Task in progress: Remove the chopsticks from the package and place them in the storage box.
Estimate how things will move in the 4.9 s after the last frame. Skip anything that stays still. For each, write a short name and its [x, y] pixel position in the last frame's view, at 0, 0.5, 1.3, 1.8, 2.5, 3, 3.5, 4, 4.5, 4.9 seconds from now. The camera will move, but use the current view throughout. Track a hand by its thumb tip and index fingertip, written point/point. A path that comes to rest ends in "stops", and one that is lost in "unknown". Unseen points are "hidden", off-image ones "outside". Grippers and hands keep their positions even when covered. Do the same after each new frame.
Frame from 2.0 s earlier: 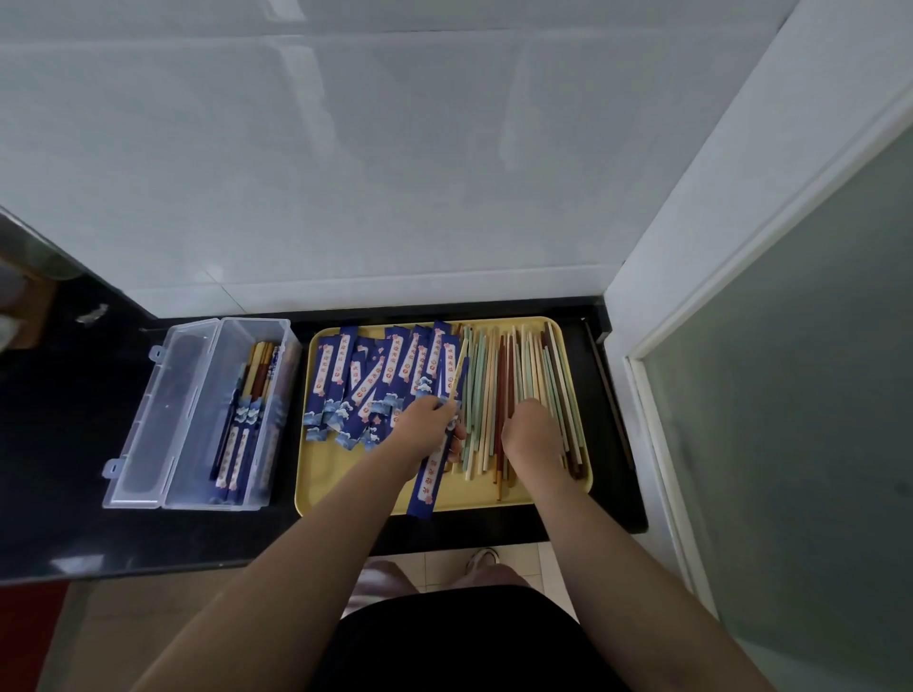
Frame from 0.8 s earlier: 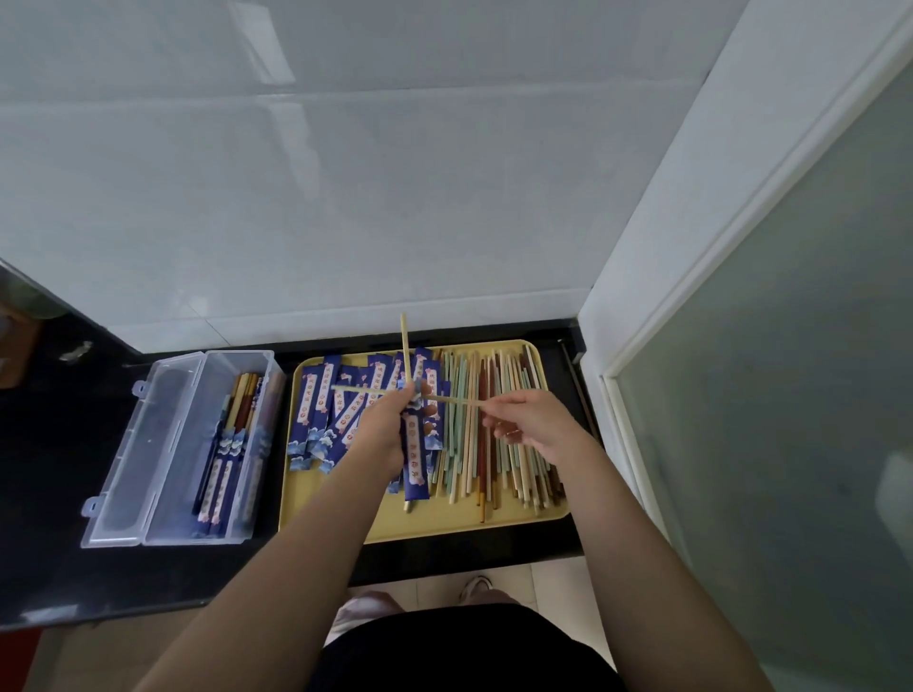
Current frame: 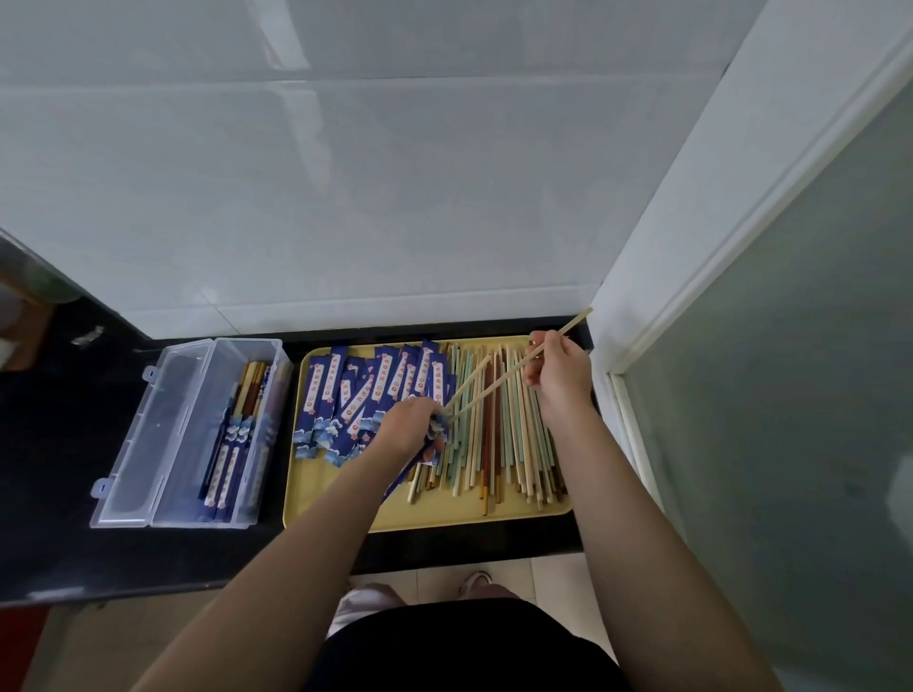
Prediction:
blue paper chopstick sleeve: [415, 455] [418, 453] [404, 457] [320, 448] [213, 438] [209, 469] [230, 470] stops
pale bamboo chopstick: [456, 395] [465, 400] [449, 388] [257, 354] [223, 366] [232, 390] hidden hidden hidden hidden
pale bamboo chopstick: [521, 362] [518, 367] [455, 388] [261, 357] [232, 366] [241, 391] hidden hidden hidden hidden
blue paper chopstick sleeve: hidden hidden hidden [434, 384] [432, 400] [430, 403] [417, 381] [409, 414] [401, 420] [394, 446]
pale green chopstick: hidden hidden hidden hidden hidden hidden hidden hidden [478, 418] [500, 370]
left hand: [434, 414]/[445, 427] [436, 419]/[447, 436] [432, 400]/[446, 415] [247, 378]/[252, 379] [270, 385]/[260, 376] [269, 404]/[258, 406] [401, 388]/[399, 333] [429, 417]/[407, 433] [426, 420]/[425, 417] [411, 391]/[426, 401]
right hand: [554, 336]/[530, 341] [554, 338]/[531, 342] [487, 358]/[486, 333] [427, 405]/[429, 404] [438, 412]/[452, 406] [436, 413]/[453, 408] [436, 387]/[436, 385] [469, 427]/[472, 430] [467, 435]/[467, 440] [500, 389]/[499, 394]

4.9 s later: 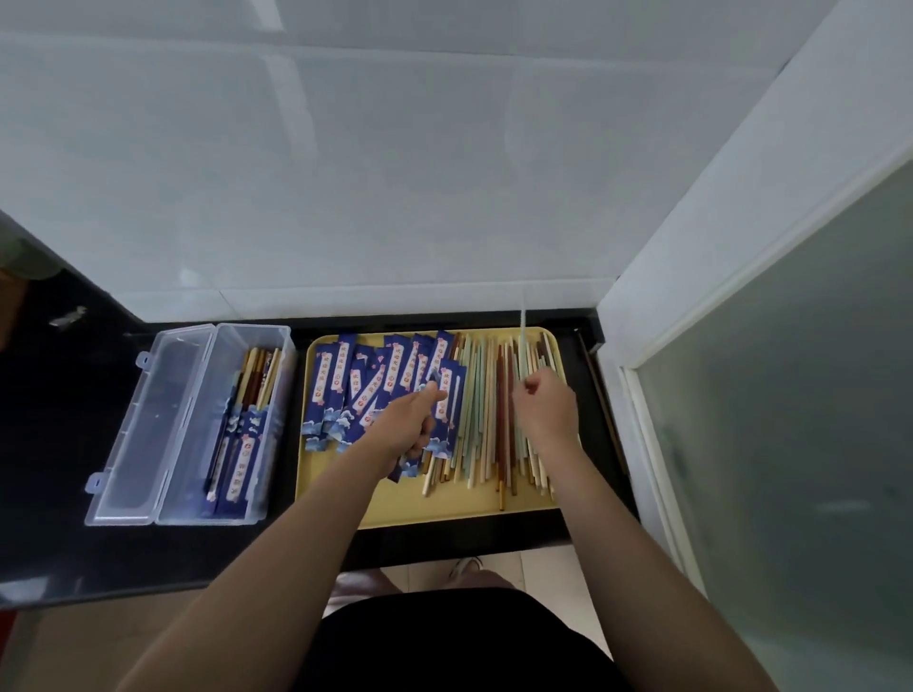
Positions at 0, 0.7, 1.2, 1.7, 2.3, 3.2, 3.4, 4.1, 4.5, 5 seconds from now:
blue paper chopstick sleeve: [415, 439] [434, 442] [434, 434] [410, 452] [419, 450] [422, 440] [413, 435] [299, 459] [238, 472] [239, 467]
pale green chopstick: [522, 364] [518, 354] [467, 385] [431, 394] [441, 387] [464, 389] [458, 385] [334, 337] [264, 378] [262, 386]
pale green chopstick: hidden hidden hidden [485, 412] [509, 375] [508, 351] [501, 349] [338, 337] [270, 378] [268, 386]
blue paper chopstick sleeve: hidden hidden hidden hidden [367, 394] [367, 394] [367, 394] [367, 394] [366, 392] [388, 404]
left hand: [433, 384]/[445, 394] [456, 398]/[475, 425] [457, 386]/[469, 405] [427, 406]/[440, 417] [439, 399]/[450, 409] [447, 390]/[460, 421] [441, 389]/[451, 411] [322, 337]/[330, 348] [256, 385]/[258, 392] [297, 362]/[311, 367]
right hand: [521, 383]/[521, 388] [561, 314]/[553, 318] [474, 361]/[468, 356] [479, 429]/[488, 426] [525, 384]/[522, 393] [566, 305]/[556, 307] [561, 302]/[551, 302] [410, 353]/[405, 357] [345, 405]/[388, 386] [367, 443]/[400, 417]

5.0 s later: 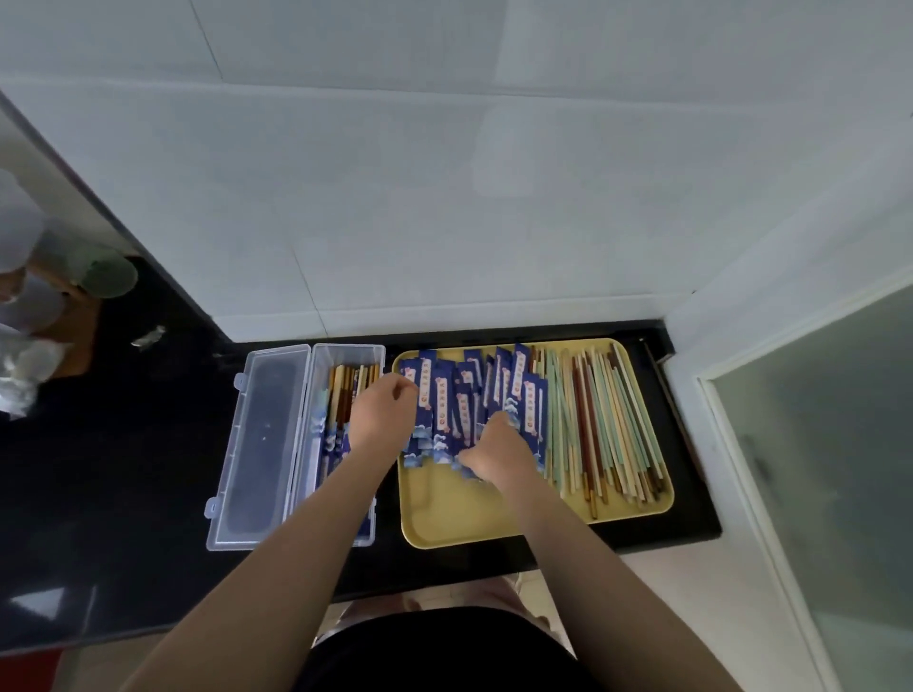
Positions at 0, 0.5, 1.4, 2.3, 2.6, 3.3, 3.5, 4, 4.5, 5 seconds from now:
blue paper chopstick sleeve: [481, 421] [545, 404] [528, 460] [536, 464] [532, 465] [574, 472] [579, 464] [543, 466] [536, 480] [541, 478]
red-brown chopstick with gold end: hidden [597, 446] [583, 437] [621, 390] [660, 345] [657, 359] [623, 390] [562, 405] [548, 409] [555, 407]
red-brown chopstick with gold end: hidden hidden hidden hidden hidden hidden hidden [605, 433] [587, 423] [579, 417]
left hand: [405, 385]/[417, 388] [554, 418]/[550, 397] [557, 422]/[539, 440] [565, 397]/[568, 420] [572, 417]/[567, 435] [588, 413]/[615, 457] [593, 406]/[615, 440] [559, 410]/[571, 428] [543, 432]/[553, 437] [551, 431]/[552, 438]
right hand: [466, 459]/[491, 432] [558, 402]/[551, 406] [580, 453]/[580, 456] [626, 375]/[615, 373] [675, 327]/[657, 330] [665, 343]/[651, 355] [622, 376]/[655, 328] [606, 400]/[603, 396] [583, 460]/[589, 444] [583, 459]/[587, 460]

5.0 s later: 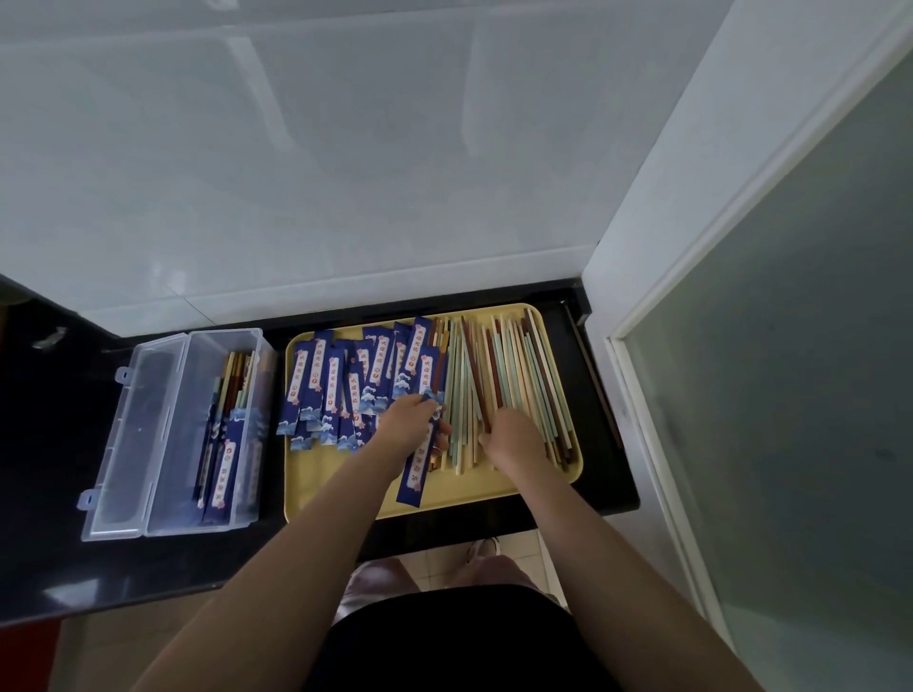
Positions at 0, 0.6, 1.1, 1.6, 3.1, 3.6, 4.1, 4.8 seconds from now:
blue paper chopstick sleeve: [421, 454] [420, 435] [418, 423] [419, 421] [238, 478] [206, 469] stops
red-brown chopstick with gold end: [437, 378] [444, 360] [463, 379] [460, 362] [226, 381] [229, 391] stops
red-brown chopstick with gold end: [476, 388] [528, 320] [525, 322] [467, 361] [231, 380] [234, 391] stops
blue paper chopstick sleeve: hidden hidden hidden hidden [415, 368] [427, 380] [415, 358] [452, 375]
left hand: [432, 404]/[440, 412] [431, 376]/[445, 382] [437, 401]/[445, 415] [446, 374]/[454, 391] [230, 391]/[238, 408] [347, 396]/[352, 389] [362, 419]/[358, 392] [460, 375]/[450, 384]
right hand: [484, 432]/[488, 432] [539, 280]/[542, 284] [585, 266]/[568, 275] [499, 309]/[500, 292] [401, 400]/[410, 394] [413, 385]/[427, 384] [411, 388]/[418, 386] [493, 355]/[483, 368]

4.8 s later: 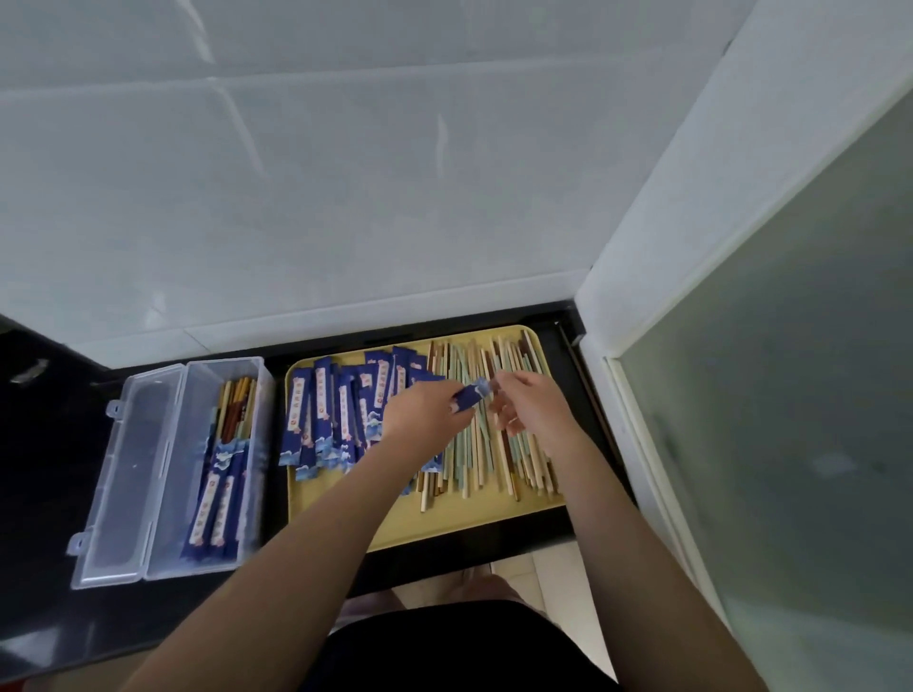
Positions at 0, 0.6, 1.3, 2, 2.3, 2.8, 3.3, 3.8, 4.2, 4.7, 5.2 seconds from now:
blue paper chopstick sleeve: [459, 399] [435, 467] [424, 481] [438, 442] [444, 442] [461, 479] [460, 486] [467, 485] [468, 485] [470, 487] [471, 492]
red-brown chopstick with gold end: [501, 435] [493, 425] [495, 424] [524, 362] [530, 360] [477, 401] [485, 405] [493, 411] stops
left hand: [468, 400]/[458, 408] [456, 427]/[456, 436] [429, 427]/[448, 446] [448, 446]/[439, 460] [458, 447]/[449, 461] [483, 431]/[482, 441] [481, 436]/[485, 446] [491, 438]/[491, 444] [490, 438]/[491, 445] [492, 443]/[494, 449] [491, 446]/[495, 454]
right hand: [499, 379]/[489, 391] [489, 438]/[492, 445] [485, 436]/[488, 442] [537, 328]/[519, 349] [538, 331]/[524, 352] [550, 434]/[560, 414] [524, 435]/[523, 424] [536, 435]/[533, 423] [546, 432]/[548, 431] [546, 433]/[549, 432] [542, 437]/[546, 422]

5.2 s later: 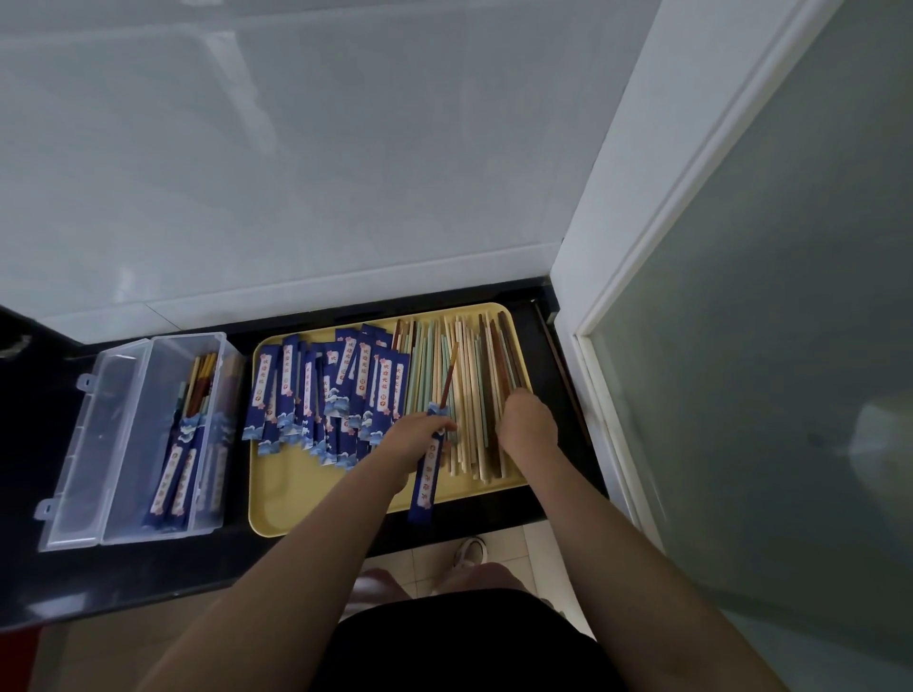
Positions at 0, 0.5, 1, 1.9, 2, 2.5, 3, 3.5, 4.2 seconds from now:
blue paper chopstick sleeve: [428, 468] [414, 449] [408, 405] [411, 392] [412, 390] [355, 445] [250, 452] [156, 458] [175, 473]
red-brown chopstick with gold end: [447, 388] [428, 370] [435, 377] [438, 366] [437, 366] [391, 343] [186, 367] [188, 372] [199, 395]
red-brown chopstick with gold end: [502, 378] [475, 333] [497, 312] [452, 352] [446, 360] [396, 345] [189, 367] [202, 372] [206, 395]
blue paper chopstick sleeve: hidden hidden hidden hidden hidden hidden [380, 380] [372, 381] [366, 409]
left hand: [449, 422]/[454, 431] [431, 404]/[440, 399] [433, 412]/[423, 417] [443, 398]/[433, 404] [442, 397]/[434, 403] [390, 368]/[393, 370] [174, 395]/[181, 385] [210, 392]/[181, 372] [374, 405]/[361, 395]
right hand: [506, 415]/[513, 400] [475, 347]/[469, 337] [516, 282]/[500, 301] [463, 304]/[503, 261] [479, 292]/[506, 252] [437, 318]/[439, 306] [360, 408]/[392, 375] [361, 399]/[371, 385] [350, 393]/[360, 403]

